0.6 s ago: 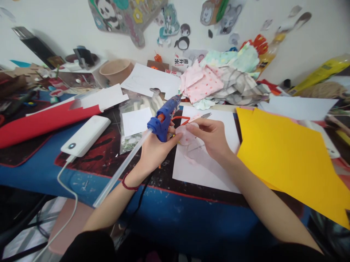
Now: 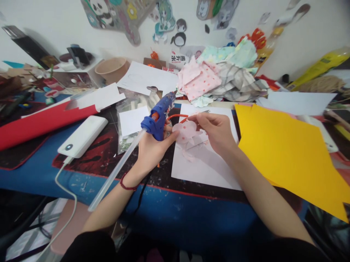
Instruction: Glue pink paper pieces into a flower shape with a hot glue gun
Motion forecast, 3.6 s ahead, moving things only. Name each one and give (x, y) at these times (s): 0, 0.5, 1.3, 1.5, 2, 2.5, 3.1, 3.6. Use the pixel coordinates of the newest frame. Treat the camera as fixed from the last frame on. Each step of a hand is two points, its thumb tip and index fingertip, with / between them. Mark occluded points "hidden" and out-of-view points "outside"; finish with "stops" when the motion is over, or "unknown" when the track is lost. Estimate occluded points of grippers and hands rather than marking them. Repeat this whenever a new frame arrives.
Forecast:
blue hot glue gun: (159, 116) (155, 115) (146, 112) (143, 112) (142, 113) (147, 113) (142, 112) (149, 114)
pink flower-shaped cutout: (185, 132) (184, 131) (179, 126) (178, 125) (177, 122) (177, 122) (176, 122) (183, 125)
left hand: (178, 132)/(168, 126) (179, 131)/(167, 124) (172, 127)/(160, 121) (170, 126)/(157, 120) (170, 125)/(156, 120) (169, 125)/(156, 121) (167, 124)/(155, 120) (168, 125)/(163, 123)
right hand: (193, 118)/(190, 121) (190, 123)/(191, 126) (194, 119)/(195, 125) (184, 132)/(185, 133) (183, 132)/(185, 129) (185, 132)/(186, 128) (185, 126)/(183, 134) (191, 123)/(192, 127)

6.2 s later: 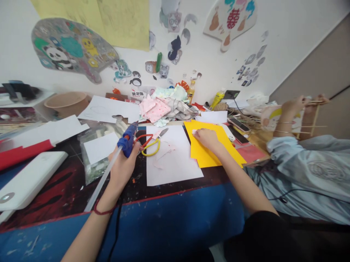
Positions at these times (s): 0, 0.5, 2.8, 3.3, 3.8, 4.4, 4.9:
blue hot glue gun: (128, 139) (136, 140) (155, 148) (156, 148) (156, 149) (151, 147) (109, 153)
pink flower-shaped cutout: (195, 132) (195, 117) (194, 137) stops
left hand: (137, 143)/(139, 145) (143, 147)/(137, 145) (148, 157)/(146, 150) (147, 157)/(147, 150) (148, 157)/(147, 150) (143, 157)/(139, 151) (110, 162)/(101, 159)
right hand: (194, 134)/(197, 137) (202, 116)/(199, 121) unknown

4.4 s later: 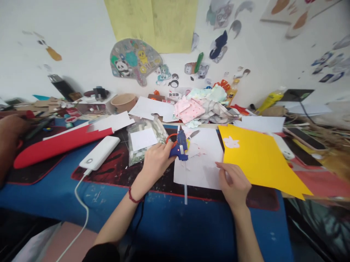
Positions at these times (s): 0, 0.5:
blue hot glue gun: (181, 146) (146, 144)
left hand: (173, 153)/(171, 147) (146, 151)/(140, 147)

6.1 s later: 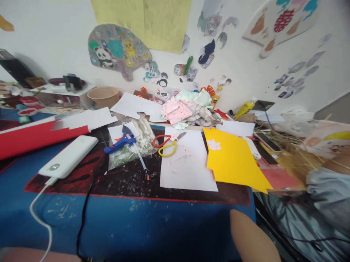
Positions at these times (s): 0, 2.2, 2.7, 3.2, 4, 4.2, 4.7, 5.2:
pink flower-shaped cutout: (214, 145) (214, 145) (212, 146) (209, 125) (184, 101) (180, 95) (184, 94) (187, 96)

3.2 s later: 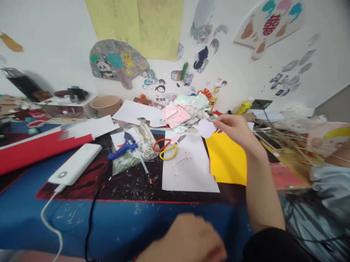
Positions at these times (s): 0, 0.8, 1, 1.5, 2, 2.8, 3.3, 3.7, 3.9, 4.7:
pink flower-shaped cutout: (207, 128) (179, 108) (176, 103) (179, 102) (183, 104) (178, 102) (182, 106) (185, 107) (185, 108) (183, 98)
right hand: (213, 123)/(213, 128) (183, 103)/(181, 103) (176, 108)/(178, 111) (177, 108)/(182, 114) (176, 114)/(181, 118) (179, 121)/(180, 121) (183, 112)/(191, 117) (184, 115)/(189, 117) (182, 117)/(186, 119) (185, 102)/(184, 107)

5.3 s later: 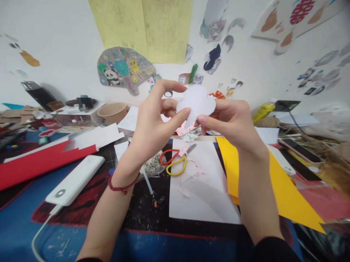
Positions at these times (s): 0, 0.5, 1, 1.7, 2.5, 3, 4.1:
left hand: (191, 110)/(185, 94) (193, 111)/(186, 95) (196, 112)/(188, 102) (196, 113)/(186, 116) (198, 113)/(182, 118) (201, 116)/(181, 119) (196, 115)/(185, 116)
right hand: (196, 120)/(195, 121) (200, 119)/(200, 123) (197, 118)/(198, 119) (198, 117)/(198, 115) (196, 119)/(197, 117) (197, 119)/(199, 117) (198, 119)/(201, 116)

